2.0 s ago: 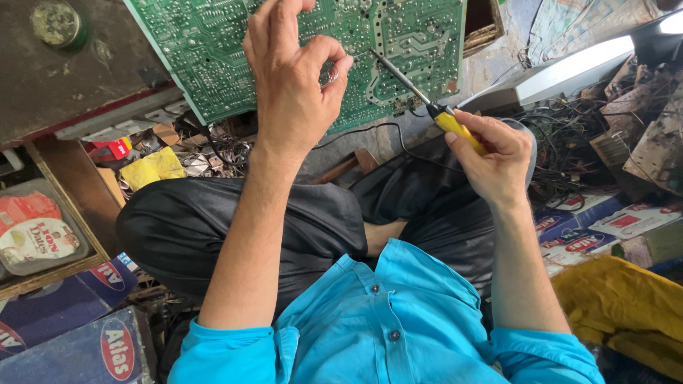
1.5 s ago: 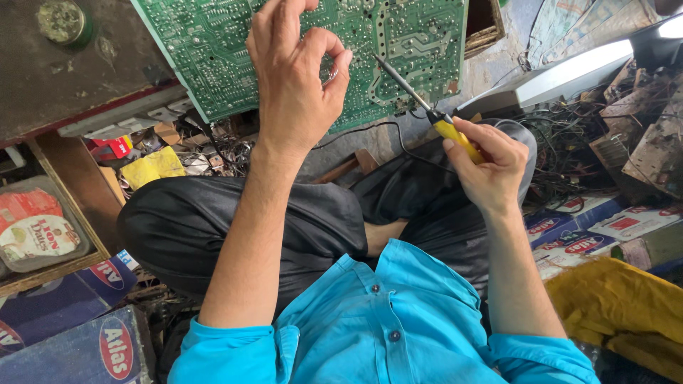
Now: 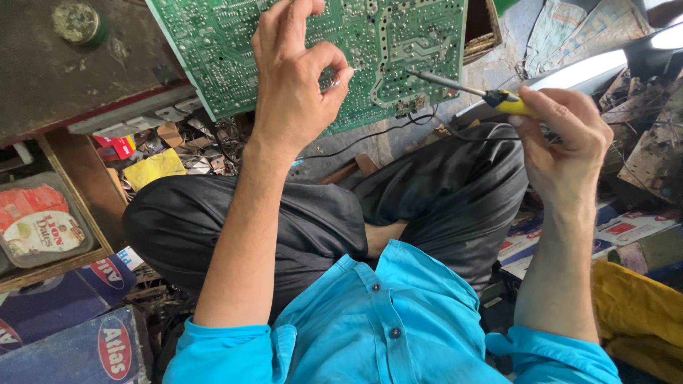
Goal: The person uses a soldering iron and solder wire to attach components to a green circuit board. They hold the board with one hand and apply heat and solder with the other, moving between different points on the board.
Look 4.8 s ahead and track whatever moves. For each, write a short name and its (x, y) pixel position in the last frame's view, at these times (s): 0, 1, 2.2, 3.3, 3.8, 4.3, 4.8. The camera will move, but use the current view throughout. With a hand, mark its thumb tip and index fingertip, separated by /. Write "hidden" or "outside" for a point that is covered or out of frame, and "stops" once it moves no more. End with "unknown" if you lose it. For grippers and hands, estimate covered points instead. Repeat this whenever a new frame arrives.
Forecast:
yellow-handled soldering iron: (497, 99) (463, 88) (455, 93) (456, 96) (446, 111) (466, 115) (445, 161)
coil of solder wire: (335, 81) (340, 72) (337, 74) (341, 75) (341, 75) (239, 72) (77, 104)
left hand: (346, 76)/(334, 79) (354, 62)/(344, 63) (353, 60)/(341, 60) (354, 61)/(344, 62) (354, 62)/(344, 62) (258, 41)/(249, 43) (67, 67)/(80, 74)
right hand: (516, 117)/(527, 94) (477, 108)/(490, 89) (469, 108)/(481, 86) (468, 112)/(483, 89) (459, 132)/(468, 109) (475, 140)/(482, 119) (444, 183)/(456, 162)

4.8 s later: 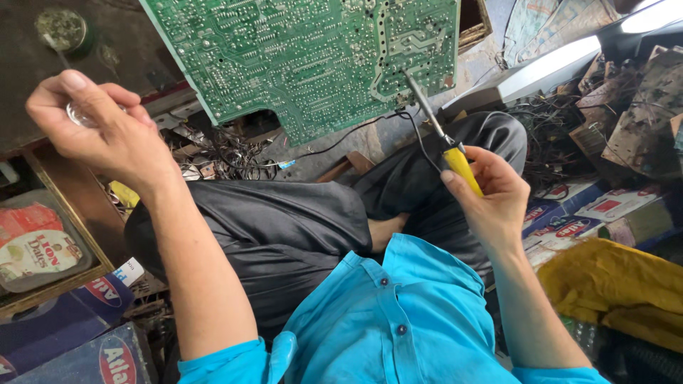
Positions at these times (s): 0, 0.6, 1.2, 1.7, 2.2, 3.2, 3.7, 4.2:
yellow-handled soldering iron: (450, 149) (495, 70) (528, 54) (537, 21) (543, 41) (502, 93) (472, 76) (437, 69)
coil of solder wire: (81, 113) hidden hidden hidden (229, 151) outside outside outside
large green circuit board: (307, 32) (305, 34) (306, 31) (291, 17) outside stops
left hand: (70, 75)/(82, 82) (215, 120)/(212, 123) (222, 127)/(221, 131) (237, 132)/(235, 129) (249, 130)/(241, 120) outside outside outside
right hand: (451, 171)/(461, 149) (486, 93)/(474, 88) (523, 77)/(504, 72) (529, 44)/(510, 39) (529, 58)/(515, 55) (488, 132)/(513, 104) (455, 108)/(460, 90) (425, 100)/(423, 85)

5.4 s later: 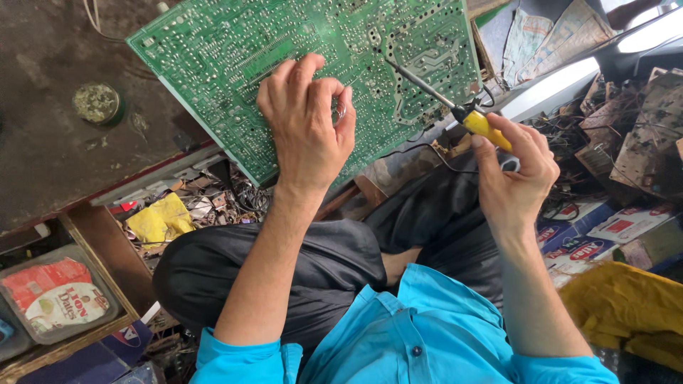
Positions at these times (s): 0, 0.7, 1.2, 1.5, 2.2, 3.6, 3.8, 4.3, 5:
yellow-handled soldering iron: (464, 115) (450, 114) (449, 115) (448, 114) (447, 115) (459, 95) (459, 93) (464, 81) (461, 81)
right hand: (477, 135)/(493, 119) (462, 137)/(478, 113) (461, 137)/(476, 114) (460, 137)/(474, 116) (458, 137)/(474, 115) (474, 115)/(487, 96) (477, 112)/(484, 91) (484, 98)/(488, 78) (481, 98)/(485, 74)

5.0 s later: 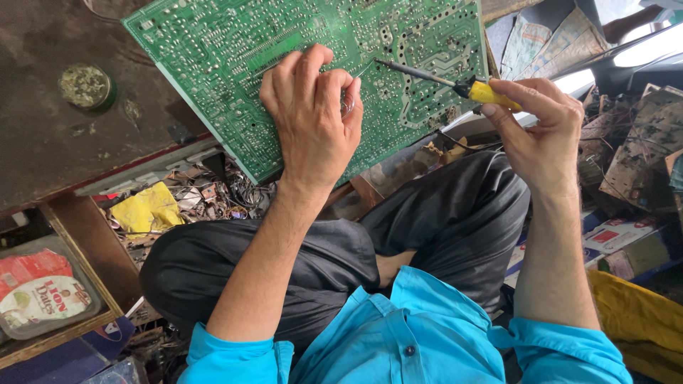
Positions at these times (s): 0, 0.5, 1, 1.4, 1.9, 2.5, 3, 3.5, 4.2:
yellow-handled soldering iron: (467, 90) (469, 87) (483, 95) (469, 96) (464, 99) (466, 96) (464, 101) (477, 103) (460, 111)
right hand: (486, 108)/(492, 84) (488, 105)/(495, 84) (499, 111)/(508, 92) (488, 116)/(496, 99) (484, 118)/(491, 98) (484, 117)/(496, 98) (481, 121)/(492, 101) (492, 126)/(504, 107) (474, 129)/(488, 110)

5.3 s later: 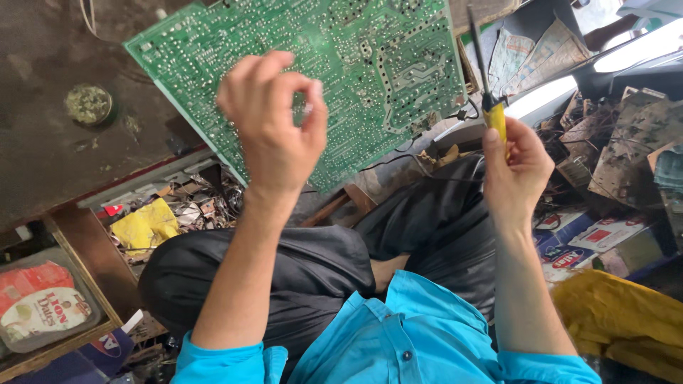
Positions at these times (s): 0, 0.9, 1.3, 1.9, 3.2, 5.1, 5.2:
yellow-handled soldering iron: (491, 105) (523, 103) (511, 78) (505, 72) (514, 78) (536, 141) (514, 154)
coil of solder wire: (307, 109) (172, 185) (188, 172) (191, 150) (220, 176) (49, 44) (43, 63)
large green circuit board: (299, 62) (299, 62) (306, 69) (310, 71) (317, 68) (309, 56) (309, 56)
left hand: (316, 85)/(304, 86) (206, 162)/(192, 161) (214, 145)/(204, 141) (204, 116)/(201, 119) (223, 147)/(213, 143) (104, 92)/(75, 96) (163, 149)/(134, 146)
right hand: (491, 129)/(495, 119) (515, 130)/(508, 120) (504, 106)/(498, 94) (496, 101)/(489, 92) (506, 99)/(494, 92) (519, 133)/(507, 134) (501, 146)/(490, 149)

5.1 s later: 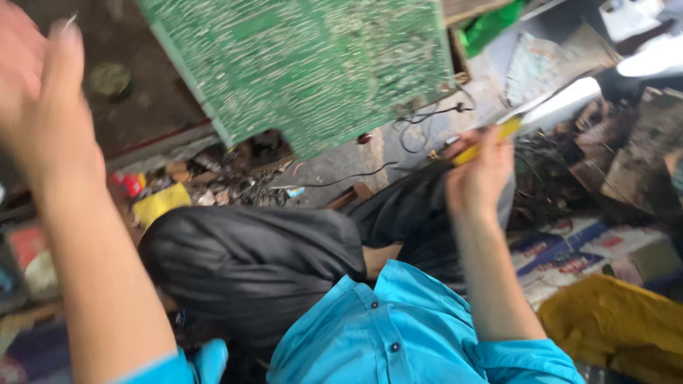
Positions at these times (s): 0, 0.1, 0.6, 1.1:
yellow-handled soldering iron: (512, 124) (491, 138) (365, 136) hidden
coil of solder wire: (69, 23) (60, 37) (63, 28) (65, 19)
left hand: (95, 53)/(73, 57) (140, 103)/(118, 101) (263, 109)/(277, 112) (195, 147)/(225, 147)
right hand: (495, 115)/(484, 117) (478, 129)/(468, 132) (356, 116)/(365, 111) (305, 64)/(299, 45)

